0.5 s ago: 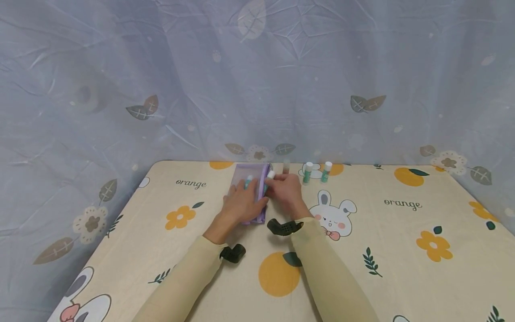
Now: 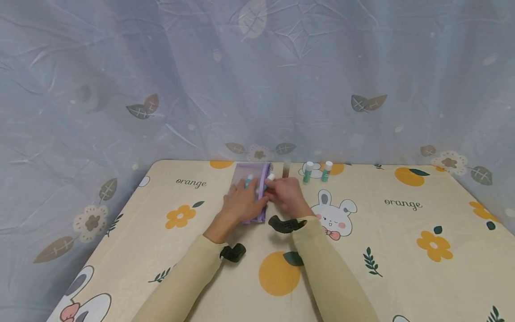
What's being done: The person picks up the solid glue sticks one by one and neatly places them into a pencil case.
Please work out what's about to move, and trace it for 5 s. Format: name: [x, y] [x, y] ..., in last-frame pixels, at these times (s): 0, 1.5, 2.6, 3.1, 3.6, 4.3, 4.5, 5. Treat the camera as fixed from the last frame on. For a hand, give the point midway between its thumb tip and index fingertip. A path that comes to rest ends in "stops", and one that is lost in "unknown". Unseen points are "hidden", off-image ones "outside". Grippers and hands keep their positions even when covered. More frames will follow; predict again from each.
right hand: [265, 182] [261, 182] [269, 172] [268, 162] [270, 154] [272, 148] stops

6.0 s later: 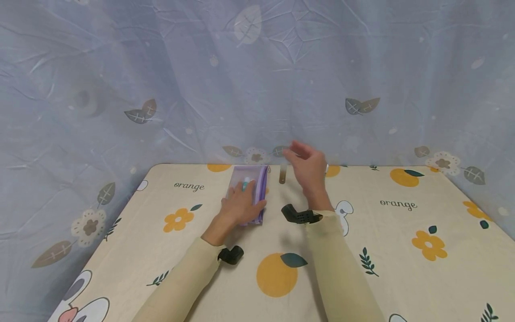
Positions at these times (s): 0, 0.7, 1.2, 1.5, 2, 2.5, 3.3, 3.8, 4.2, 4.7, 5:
right hand: [288, 146] [303, 145] [317, 141] [325, 141] [331, 140] [332, 141] [328, 149] [326, 155] [323, 160] [322, 165] [321, 169]

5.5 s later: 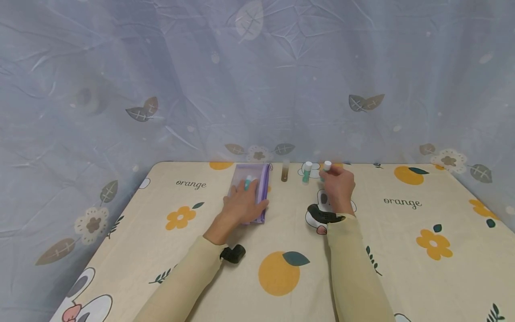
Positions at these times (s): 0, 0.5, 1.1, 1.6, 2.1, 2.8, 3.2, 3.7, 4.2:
green glue stick with white cap: [325, 171] [326, 170] [324, 168] [327, 165] [328, 161] [330, 158] stops
right hand: [324, 168] [323, 169] [322, 167] [326, 163] [326, 157] [330, 155] stops

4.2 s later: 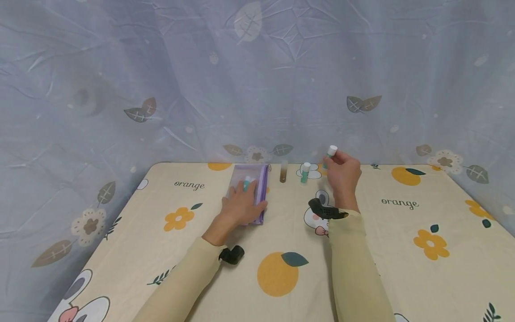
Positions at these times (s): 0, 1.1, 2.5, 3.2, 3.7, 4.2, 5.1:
green glue stick with white cap: [329, 157] [329, 154] [329, 153] [327, 151] [320, 149] [313, 149] [295, 149]
right hand: [328, 153] [328, 151] [328, 150] [325, 148] [318, 147] [311, 147] [293, 147]

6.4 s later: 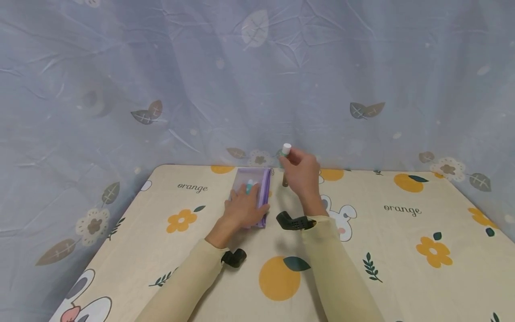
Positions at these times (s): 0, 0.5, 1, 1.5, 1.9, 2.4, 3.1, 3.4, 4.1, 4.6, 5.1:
green glue stick with white cap: [284, 155] [283, 155] [282, 155] [281, 159] [279, 164] [276, 171] [274, 178] [273, 181] [272, 183] [268, 185] [267, 187]
right hand: [281, 152] [281, 152] [279, 152] [277, 156] [277, 161] [274, 168] [272, 175] [271, 178] [269, 180] [266, 183] [265, 184]

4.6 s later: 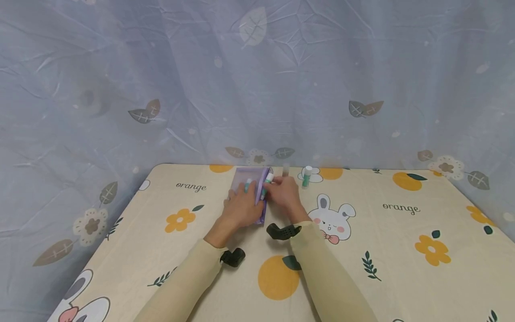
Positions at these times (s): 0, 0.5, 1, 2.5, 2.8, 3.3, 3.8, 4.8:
right hand: [265, 182] [264, 183] [261, 186] [265, 181] [267, 175] [268, 165] [271, 159] [275, 153]

